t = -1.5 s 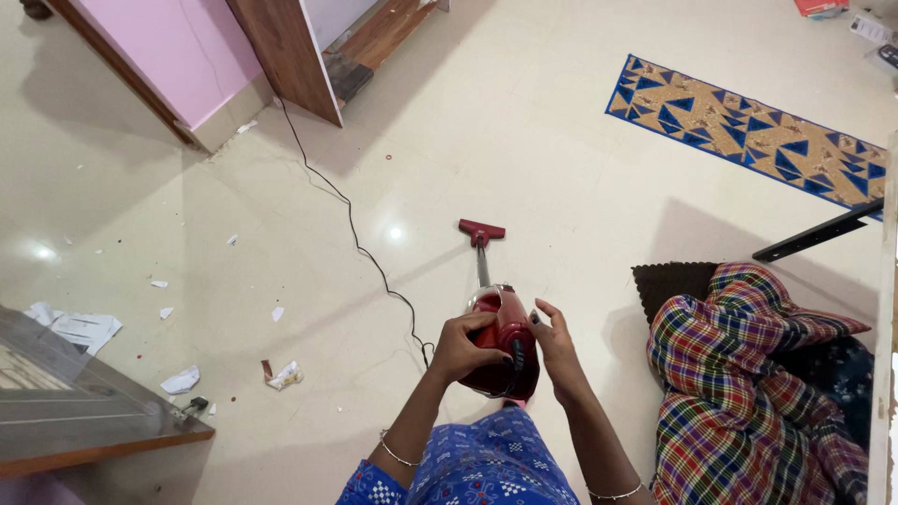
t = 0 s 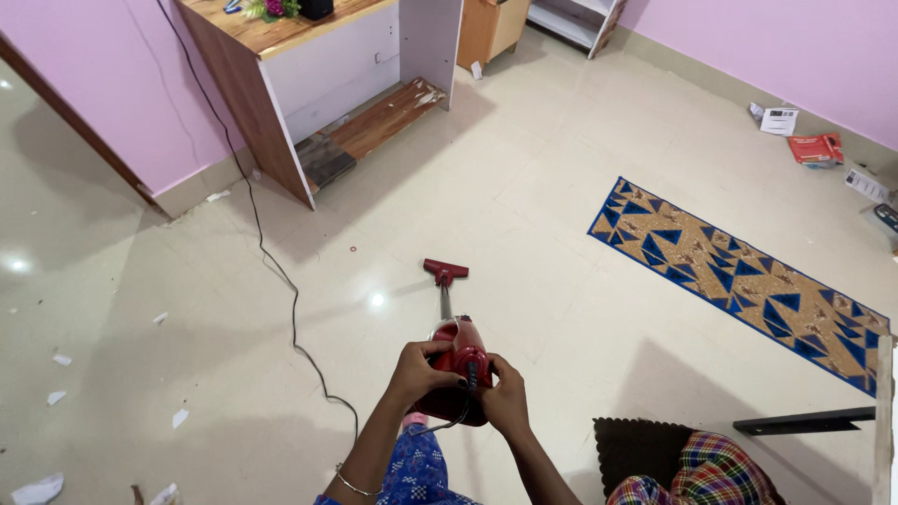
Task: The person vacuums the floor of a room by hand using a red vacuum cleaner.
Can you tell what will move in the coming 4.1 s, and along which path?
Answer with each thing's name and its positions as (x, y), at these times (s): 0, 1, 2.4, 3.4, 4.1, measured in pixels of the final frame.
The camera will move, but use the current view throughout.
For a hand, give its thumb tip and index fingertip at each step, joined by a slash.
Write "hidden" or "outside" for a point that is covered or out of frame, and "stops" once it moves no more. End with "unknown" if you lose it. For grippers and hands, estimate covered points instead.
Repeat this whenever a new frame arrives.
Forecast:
red vacuum cleaner: (457, 359) (430, 260) (450, 128) (474, 85) (499, 58)
left hand: (461, 382)/(452, 349) (427, 279)/(428, 253) (445, 135)/(451, 125) (468, 90)/(475, 86) (496, 62)/(500, 59)
right hand: (465, 382)/(473, 360) (430, 276)/(444, 262) (450, 140)/(462, 133) (473, 100)/(484, 93) (500, 73)/(508, 67)

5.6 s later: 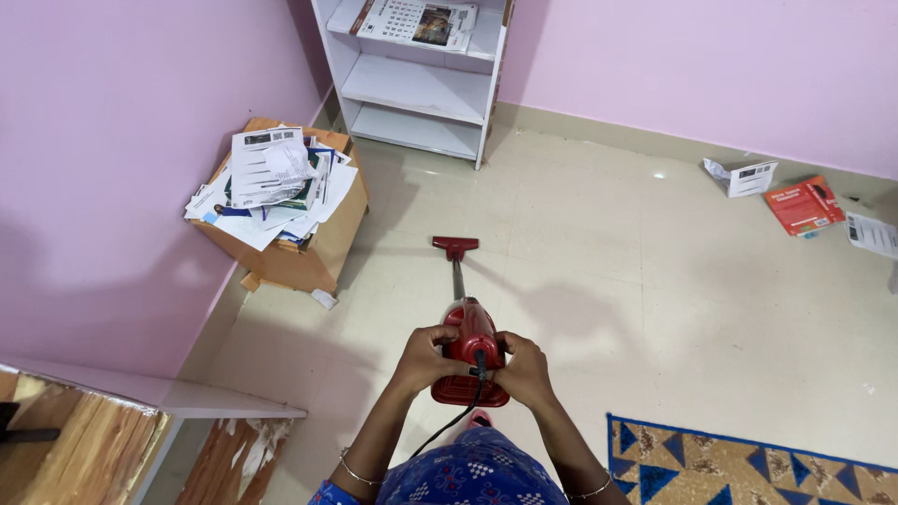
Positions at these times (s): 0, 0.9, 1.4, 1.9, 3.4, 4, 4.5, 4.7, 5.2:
red vacuum cleaner: (470, 341) (508, 290) (497, 220) (489, 177) (516, 144) (506, 134) (488, 105) (487, 109) (505, 121)
left hand: (472, 372)/(467, 341) (517, 320)/(502, 293) (507, 245)/(497, 224) (497, 199)/(489, 182) (527, 156)/(512, 142) (517, 151)/(502, 136) (493, 117)/(480, 103) (491, 123)/(478, 110) (516, 132)/(506, 119)
right hand: (480, 374)/(487, 345) (516, 322)/(518, 295) (507, 250)/(510, 228) (496, 204)/(502, 184) (526, 163)/(526, 147) (519, 154)/(517, 137) (497, 121)/(497, 106) (496, 124)/(493, 107) (512, 142)/(511, 127)

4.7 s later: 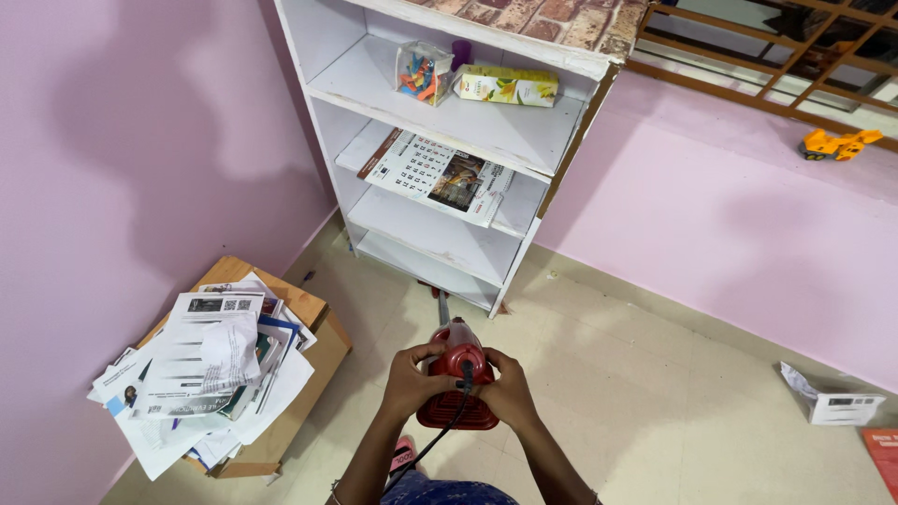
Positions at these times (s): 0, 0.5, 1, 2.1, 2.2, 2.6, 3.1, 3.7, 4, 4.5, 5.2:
red vacuum cleaner: (459, 359) (475, 384) (511, 470) outside outside outside outside (594, 467) (597, 429) (596, 349) (625, 298)
left hand: (457, 385)/(448, 353) (482, 417)/(477, 383) outside/(512, 472) outside outside outside outside outside/(593, 479) (599, 466)/(598, 436) (598, 375)/(599, 353) (632, 313)/(611, 281)
right hand: (463, 386)/(467, 357) (479, 414)/(485, 384) outside/(523, 466) outside outside outside outside/(596, 504) (601, 501)/(607, 473) (598, 463)/(607, 439) (592, 375)/(605, 357) (618, 315)/(630, 300)

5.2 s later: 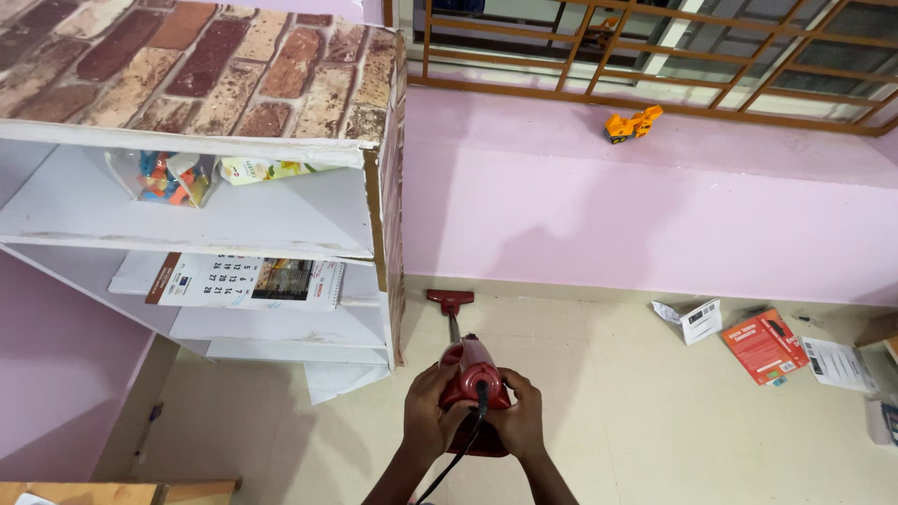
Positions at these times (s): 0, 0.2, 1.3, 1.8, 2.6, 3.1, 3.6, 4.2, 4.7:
red vacuum cleaner: (473, 379) (477, 357) (479, 378) (482, 447) outside outside (616, 494) (621, 431) (643, 465)
left hand: (481, 402)/(454, 364) (478, 378)/(459, 346) (484, 392)/(469, 364) (488, 475)/(469, 441) outside outside outside/(603, 478) (637, 445)/(613, 422) (658, 483)/(632, 452)
right hand: (472, 402)/(482, 374) (476, 379)/(490, 350) (483, 399)/(487, 374) (488, 478)/(491, 454) outside outside outside/(624, 494) (619, 451)/(627, 426) (638, 488)/(645, 459)

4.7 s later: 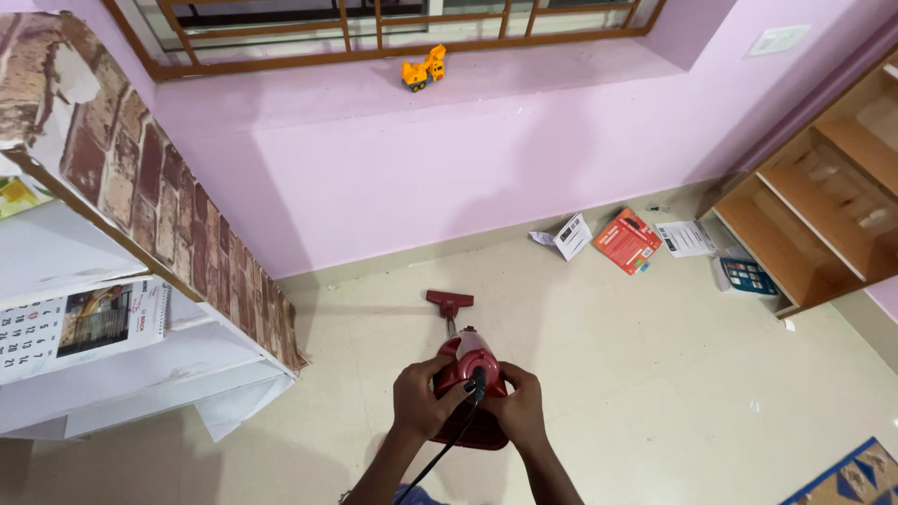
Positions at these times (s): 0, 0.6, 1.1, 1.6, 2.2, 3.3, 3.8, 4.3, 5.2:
red vacuum cleaner: (471, 375) (481, 379) (509, 348) (511, 289) (509, 264) (535, 302) (565, 310) (610, 298) (635, 257)
left hand: (476, 386)/(459, 367) (492, 395)/(466, 372) (522, 365)/(493, 345) (516, 292)/(494, 277) (513, 267)/(494, 258) (544, 308)/(512, 299) (575, 324)/(549, 304) (623, 304)/(595, 287) (653, 258)/(626, 251)
right hand: (474, 396)/(481, 368) (486, 399)/(489, 375) (513, 369)/(515, 348) (516, 302)/(516, 282) (514, 279)/(514, 263) (541, 322)/(529, 300) (572, 331)/(560, 306) (614, 317)/(604, 293) (635, 274)/(629, 258)

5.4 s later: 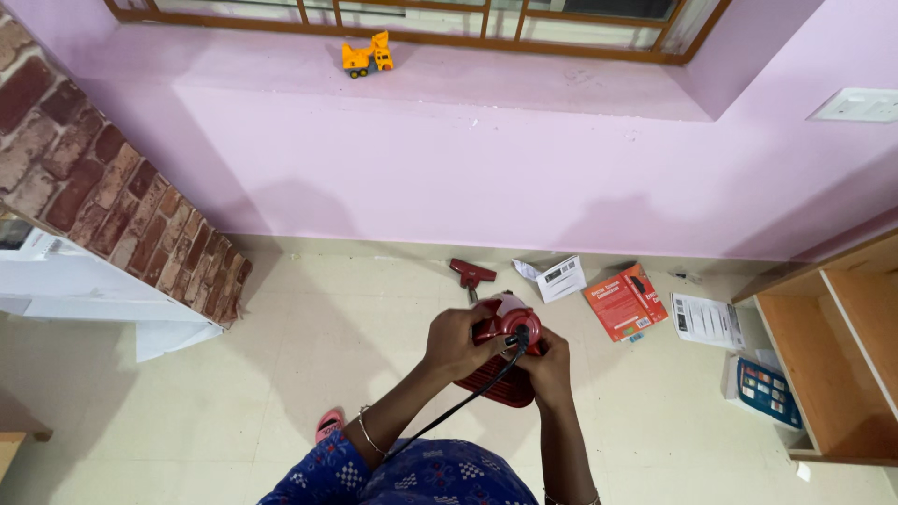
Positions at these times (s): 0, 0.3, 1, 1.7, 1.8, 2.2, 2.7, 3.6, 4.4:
red vacuum cleaner: (505, 335) (508, 332) (510, 329) (507, 331) (508, 333) (500, 342) (491, 358) (435, 410) (423, 469)
left hand: (509, 342)/(495, 323) (514, 338)/(498, 324) (515, 338)/(499, 313) (513, 346)/(498, 323) (512, 346)/(498, 324) (503, 357)/(486, 329) (493, 375)/(478, 344) (433, 440)/(427, 400) outside/(418, 454)
right hand: (506, 352)/(510, 331) (510, 348)/(513, 325) (513, 348)/(518, 324) (511, 353)/(514, 330) (512, 355)/(513, 331) (503, 363)/(508, 338) (491, 379)/(499, 354) (430, 438)/(445, 416) (416, 500)/(437, 480)

